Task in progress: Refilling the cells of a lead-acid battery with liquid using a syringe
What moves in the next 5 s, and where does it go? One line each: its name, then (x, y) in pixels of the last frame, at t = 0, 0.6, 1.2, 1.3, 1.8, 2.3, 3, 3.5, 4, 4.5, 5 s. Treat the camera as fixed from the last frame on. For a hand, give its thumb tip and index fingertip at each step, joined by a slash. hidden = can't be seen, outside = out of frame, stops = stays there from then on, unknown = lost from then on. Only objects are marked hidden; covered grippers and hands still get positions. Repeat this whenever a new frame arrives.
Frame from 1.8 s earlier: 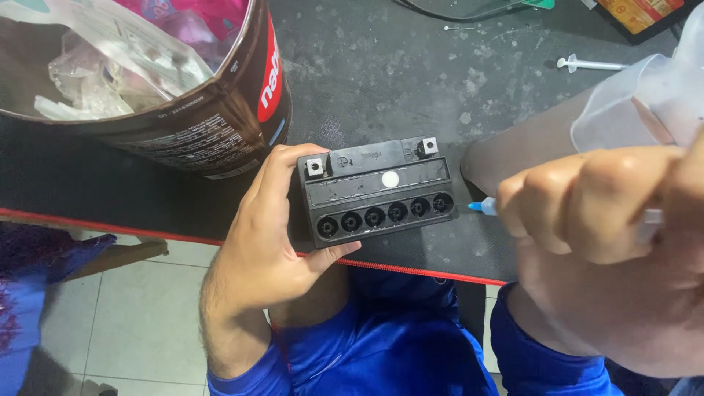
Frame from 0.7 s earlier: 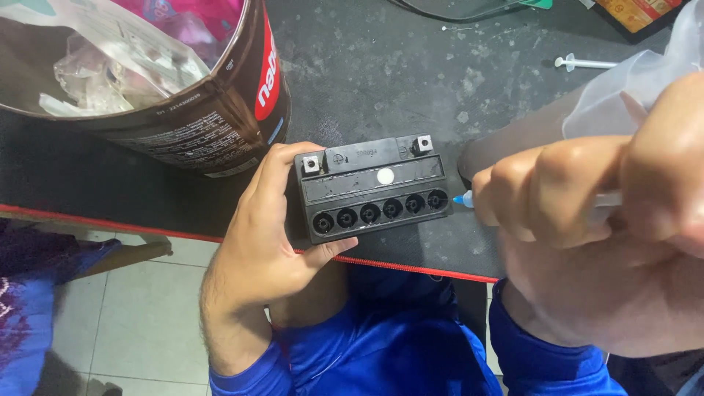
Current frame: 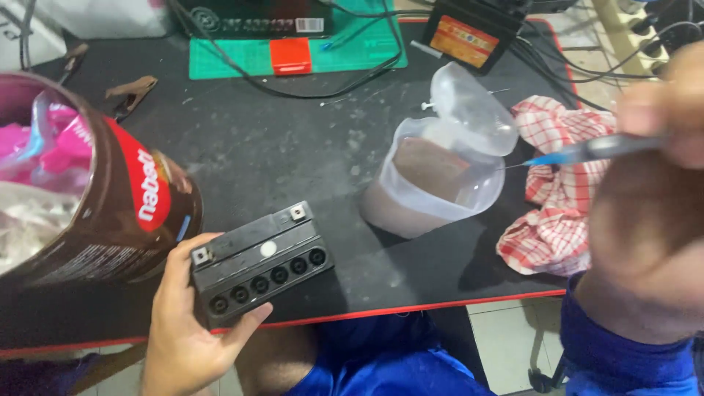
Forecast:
large syringe with blue needle hub: (616, 146) (568, 90) (545, 96) (550, 94) (548, 99) (559, 79) (553, 84) (545, 84) (554, 68) (543, 80) (563, 83)
black battery with six open cells: (261, 265) (258, 267) (263, 268) (269, 262) (282, 250) stops
left hand: (267, 307)/(221, 242) (256, 315)/(219, 241) (278, 306)/(223, 239) (285, 299)/(229, 234) (295, 288)/(245, 222) stops
right hand: outside (655, 63)/(587, 90) (614, 76)/(559, 114) (618, 74)/(565, 112) (626, 76)/(528, 126) (627, 64)/(541, 87) (605, 63)/(528, 130) (602, 55)/(522, 96) (599, 48)/(558, 83) (583, 64)/(505, 77) (608, 70)/(550, 107)

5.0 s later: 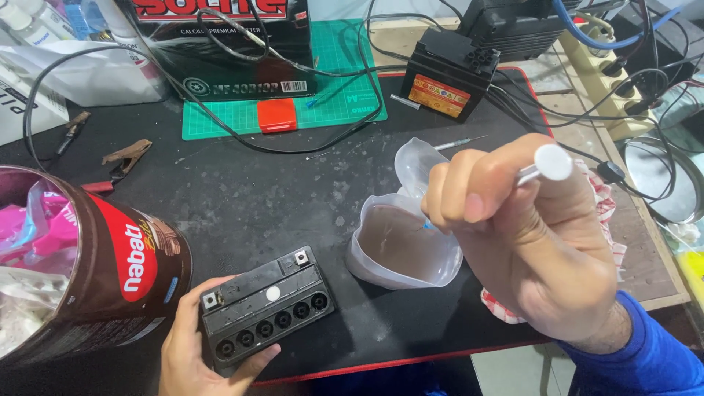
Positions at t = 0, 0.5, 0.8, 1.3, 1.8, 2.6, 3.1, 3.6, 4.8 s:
large syringe with blue needle hub: (486, 195) (481, 191) (478, 200) (481, 193) (516, 193) (510, 188) (509, 175) (496, 182) (508, 183)
right hand: (521, 189)/(479, 213) (496, 204)/(446, 220) (500, 200)/(455, 211) (510, 189)/(448, 192) (538, 197)/(499, 226) (536, 188)/(491, 219) (511, 187)/(473, 206) (523, 175)/(477, 176) (517, 197)/(468, 230)

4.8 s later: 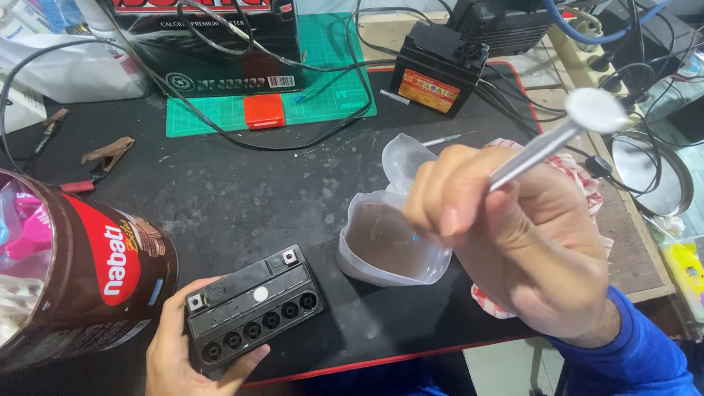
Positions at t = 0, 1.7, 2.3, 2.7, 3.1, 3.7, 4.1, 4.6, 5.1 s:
large syringe with blue needle hub: (495, 179) (505, 218) outside outside outside outside (379, 360) (358, 387) (322, 386)
black battery with six open cells: (254, 308) (255, 322) (253, 325) (254, 323) stops
left hand: (266, 347)/(216, 282) (258, 372)/(206, 309) (254, 371)/(204, 308) (256, 369)/(205, 308) (256, 371)/(206, 308) (257, 368)/(206, 307) (260, 368)/(206, 310) (259, 367)/(208, 307) (257, 368)/(210, 305)
right hand: (505, 194)/(456, 228) (529, 186)/(513, 195) unknown

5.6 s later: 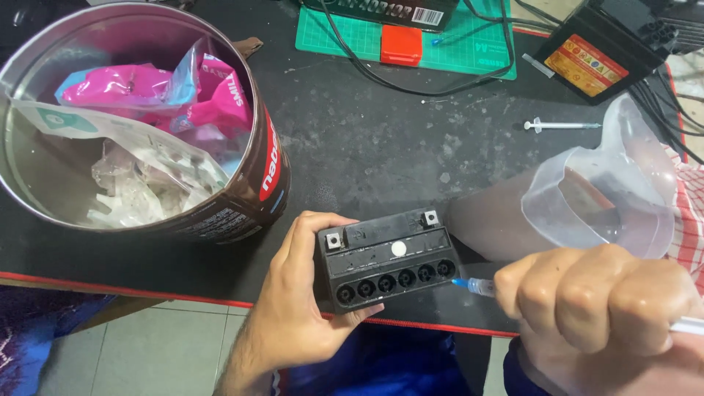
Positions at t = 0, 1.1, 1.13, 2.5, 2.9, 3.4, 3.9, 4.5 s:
large syringe with blue needle hub: (583, 308) (574, 308) (574, 313) (529, 314) (531, 313) (555, 345) (553, 338) (568, 333)
right hand: outside/(642, 333) (651, 344)/(644, 348) (651, 346)/(643, 349) (626, 367)/(596, 350) (621, 376)/(601, 355) outside/(596, 371) outside/(565, 385) outside/(605, 375)

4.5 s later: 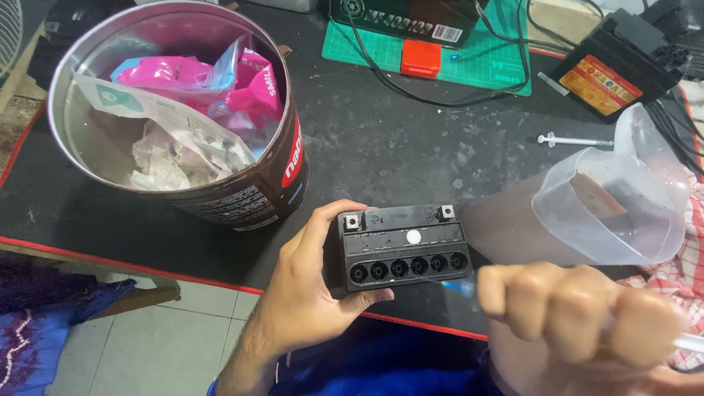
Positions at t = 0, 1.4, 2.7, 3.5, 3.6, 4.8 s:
large syringe with blue needle hub: (577, 317) (538, 312) (507, 321) (482, 316) (479, 317) (457, 317)
right hand: outside/(615, 364) (631, 377)/(596, 358) (606, 356)/(556, 359) (570, 372)/(543, 370) (570, 360)/(535, 370) (555, 346)/(521, 363)

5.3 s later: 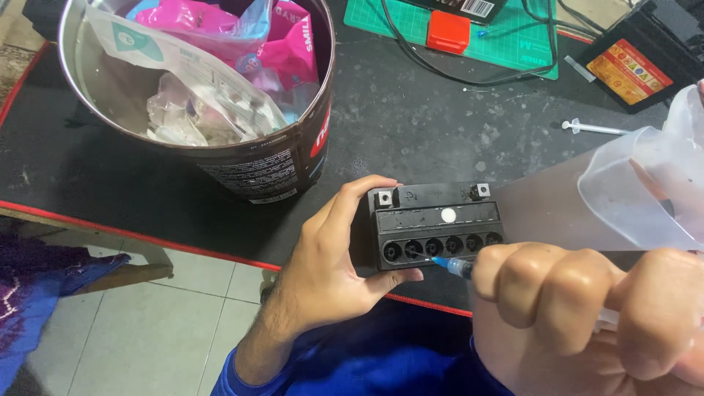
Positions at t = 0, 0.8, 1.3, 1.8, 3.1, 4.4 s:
large syringe with blue needle hub: (550, 301) (597, 238) (576, 273) (548, 273) hidden outside
left hand: (426, 276)/(393, 186) (425, 277)/(392, 186) (423, 276)/(392, 188) (423, 276)/(391, 187) (431, 272)/(402, 184) (433, 277)/(389, 160)
right hand: (694, 352)/(629, 363) outside/(671, 191) (681, 282)/(615, 320) (666, 295)/(583, 308) unknown

